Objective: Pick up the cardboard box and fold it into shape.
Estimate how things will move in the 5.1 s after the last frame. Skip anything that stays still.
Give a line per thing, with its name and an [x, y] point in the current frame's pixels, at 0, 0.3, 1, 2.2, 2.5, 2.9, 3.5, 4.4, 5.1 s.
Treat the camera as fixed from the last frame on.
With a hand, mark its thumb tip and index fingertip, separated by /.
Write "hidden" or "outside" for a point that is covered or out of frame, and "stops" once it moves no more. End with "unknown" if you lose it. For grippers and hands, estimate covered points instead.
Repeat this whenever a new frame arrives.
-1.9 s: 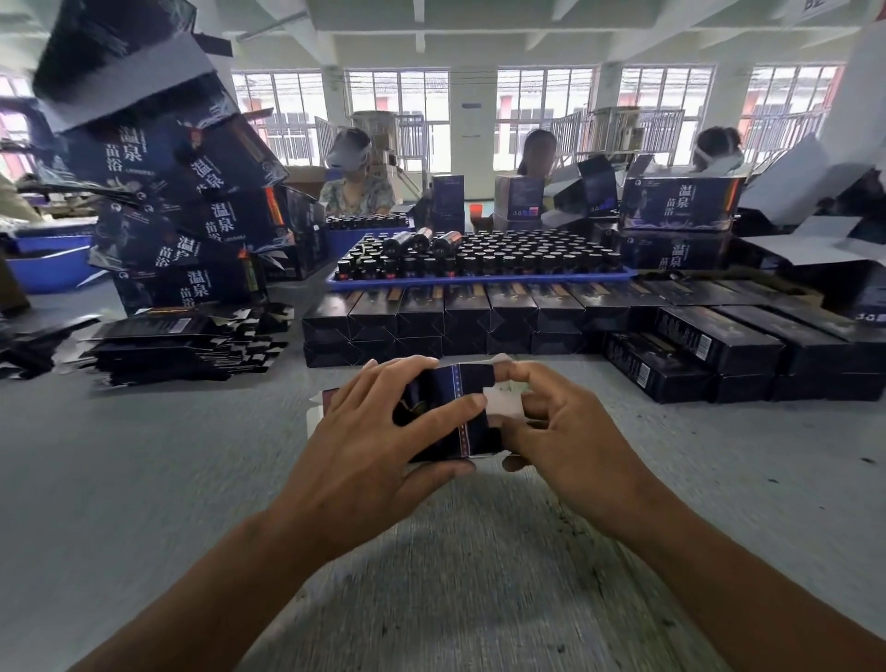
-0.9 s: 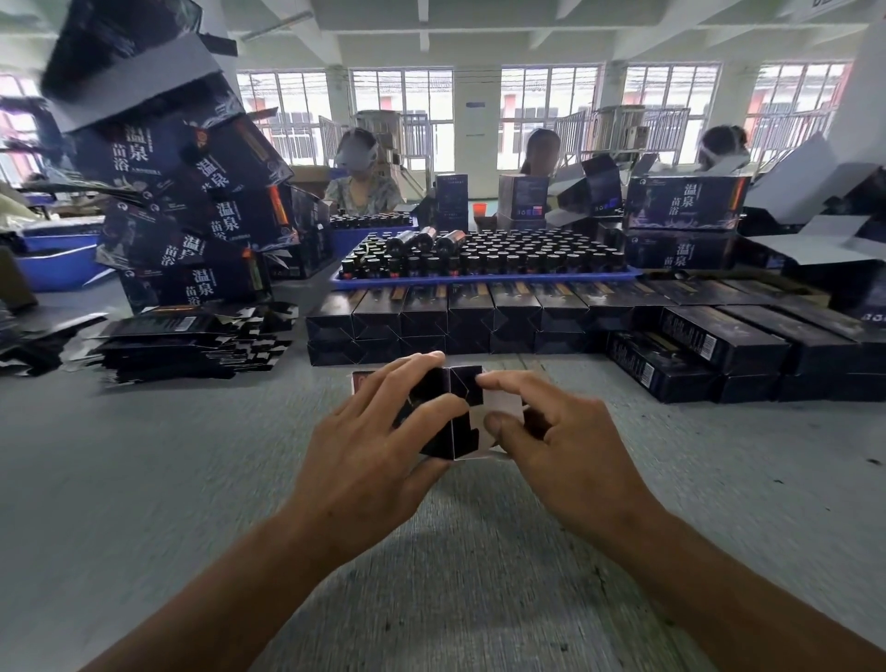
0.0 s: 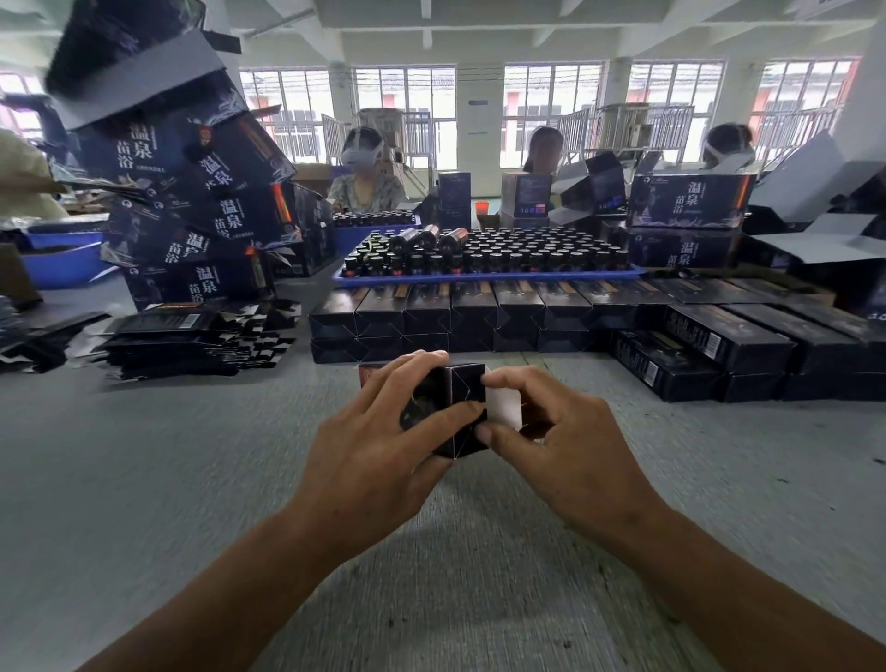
dark navy cardboard box: [435, 409] [427, 403] [439, 411] [453, 386] [446, 399] [462, 427] [461, 428] [462, 434] [464, 436]
left hand: [450, 451]/[467, 397] [439, 449]/[453, 397] [464, 451]/[450, 351] [436, 437]/[455, 359] [428, 376]/[425, 344] [451, 401]/[419, 347] [450, 406]/[439, 349] [427, 376]/[443, 354] [421, 371]/[430, 331]
right hand: [479, 429]/[480, 377] [496, 410]/[482, 363] [484, 412]/[479, 395] [489, 413]/[506, 366] [466, 471]/[483, 420] [497, 392]/[512, 361] [497, 393]/[489, 340] [511, 371]/[495, 338] [511, 373]/[495, 350]

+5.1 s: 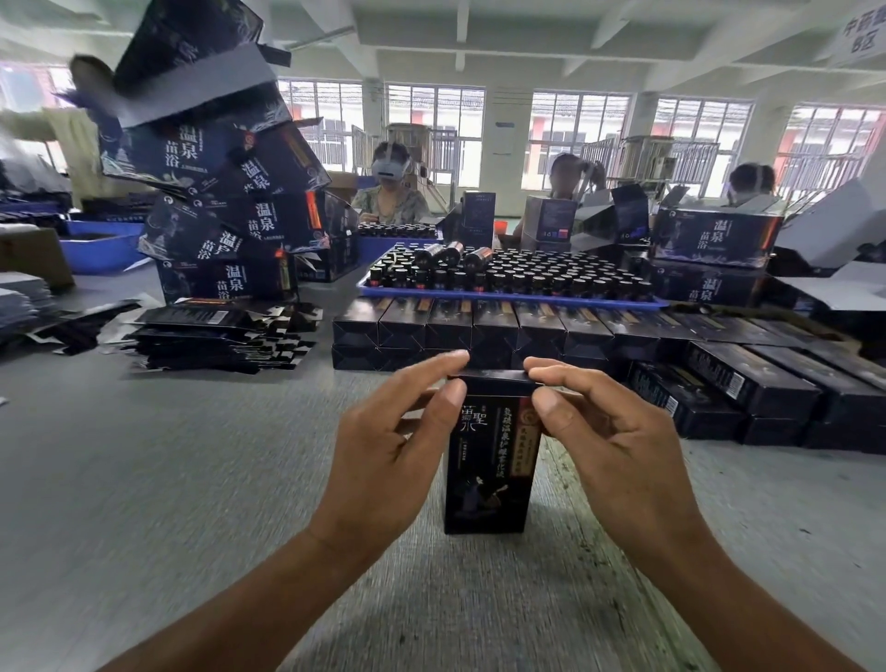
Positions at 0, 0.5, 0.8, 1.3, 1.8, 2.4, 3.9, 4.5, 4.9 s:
dark navy cardboard box: [490, 456] [491, 455] [490, 455] [488, 445] [453, 413] [674, 358] hidden hidden hidden
left hand: [453, 388]/[464, 349] [460, 401]/[471, 375] [468, 408]/[470, 381] [472, 423]/[468, 367] [422, 395]/[403, 363] [463, 452]/[469, 425] unknown
right hand: [541, 398]/[527, 374] [544, 400]/[529, 383] [544, 400]/[529, 381] [533, 410]/[523, 373] [459, 502]/[475, 407] [669, 384]/[695, 371] unknown

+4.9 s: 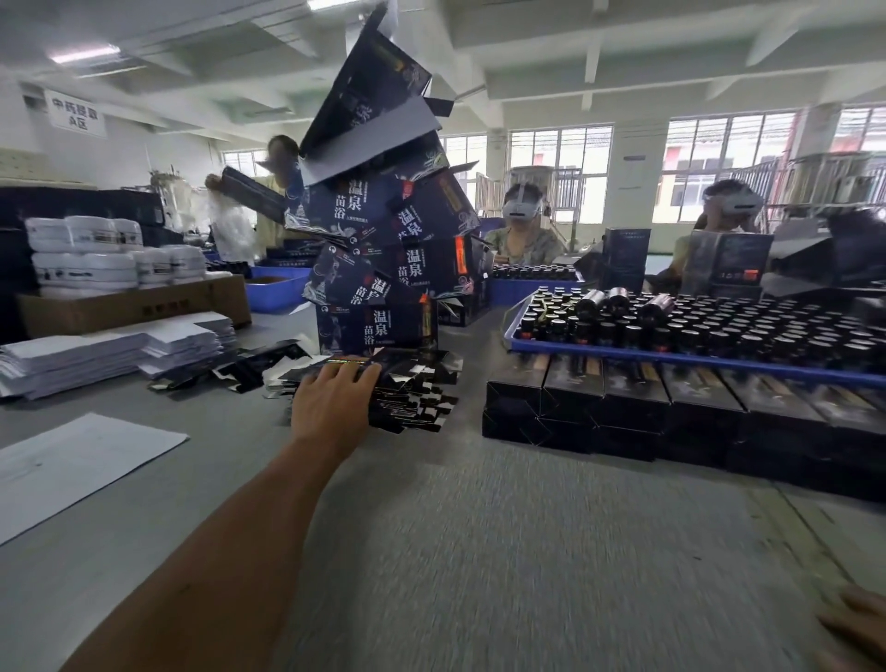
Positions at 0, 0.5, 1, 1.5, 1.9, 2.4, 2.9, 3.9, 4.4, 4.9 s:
dark navy cardboard box: hidden hidden [554, 536] [528, 561] [563, 593] outside [688, 659] [699, 662] [700, 641] [712, 642]
dark navy cardboard box: hidden hidden [599, 566] [629, 573] [742, 626] [622, 652] stops

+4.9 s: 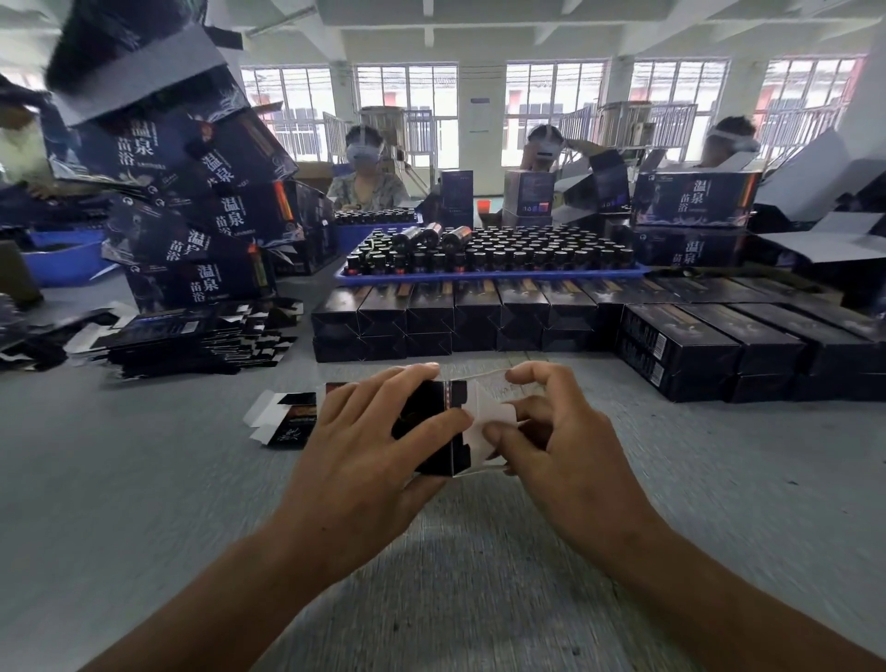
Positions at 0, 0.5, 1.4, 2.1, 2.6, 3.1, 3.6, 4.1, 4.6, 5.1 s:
dark navy cardboard box: [413, 427] [408, 427] [406, 420] [421, 434] [421, 434] [460, 391] [461, 435] [459, 437] [456, 447] [457, 451]
left hand: [444, 479]/[456, 409] [446, 470]/[456, 391] [437, 468]/[448, 408] [475, 473]/[450, 367] [475, 472]/[454, 369] [423, 398]/[387, 342] [434, 420]/[405, 351] [432, 417]/[431, 354] [421, 397]/[434, 373] [420, 396]/[435, 377]
right hand: [486, 421]/[504, 375] [490, 424]/[469, 388] [488, 438]/[479, 383] [479, 433]/[478, 415] [477, 428]/[476, 383] [485, 464]/[489, 411] [503, 415]/[511, 363] [495, 408]/[494, 340] [503, 397]/[480, 362] [514, 382]/[502, 336]

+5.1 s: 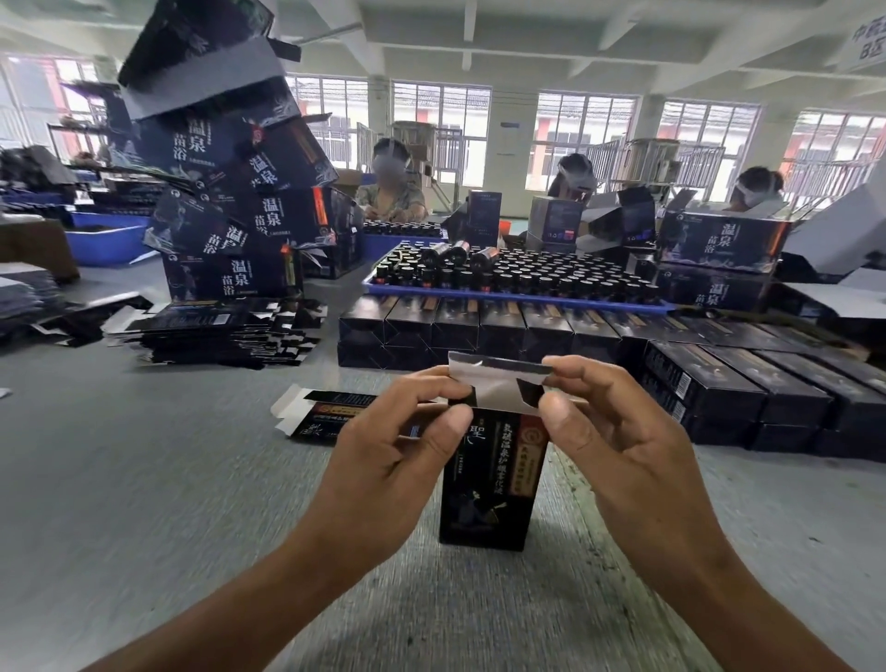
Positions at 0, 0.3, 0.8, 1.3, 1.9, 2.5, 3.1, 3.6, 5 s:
dark navy cardboard box: [491, 470] [491, 469] [495, 470] [494, 467] [498, 458] [526, 409] [653, 408] [635, 393] [644, 404]
dark navy cardboard box: [346, 417] [346, 417] [346, 417] [346, 417] [346, 417] [346, 417] [346, 417] [346, 417] [411, 458]
left hand: [458, 413]/[472, 395] [463, 415]/[476, 385] [464, 407]/[449, 344] [455, 408]/[475, 372] [476, 456]/[473, 368] [470, 446]/[436, 360] [478, 488]/[489, 466] [485, 489]/[495, 475] [449, 492]/[410, 411]
right hand: [557, 409]/[547, 363] [559, 403]/[544, 387] [549, 411]/[532, 394] [540, 422]/[525, 397] [533, 418]/[524, 372] [510, 468]/[523, 402] [636, 433]/[640, 406] [635, 426]/[631, 404] [561, 469]/[543, 463]

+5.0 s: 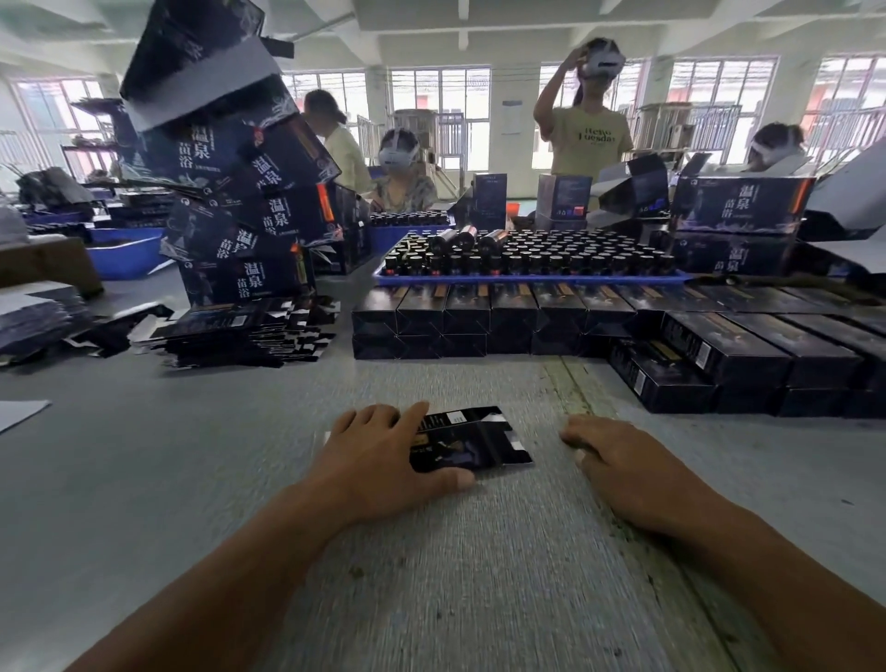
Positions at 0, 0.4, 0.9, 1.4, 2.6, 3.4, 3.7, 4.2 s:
dark navy cardboard box: [429, 442] [426, 444] [423, 433] [401, 435] [466, 464] [463, 429] [470, 423] [474, 410]
left hand: [469, 474]/[427, 398] [472, 484]/[428, 394] [468, 454]/[439, 384] [450, 459]/[414, 422] [536, 550]/[509, 391] [516, 494]/[478, 369] [513, 481]/[505, 371] [482, 470]/[495, 396]
right hand: [580, 445]/[561, 440] [579, 444]/[559, 438] [577, 444]/[557, 439] [579, 445]/[558, 441] [543, 426]/[539, 400] [531, 423]/[519, 400] [533, 413]/[522, 369] [537, 407]/[536, 366]

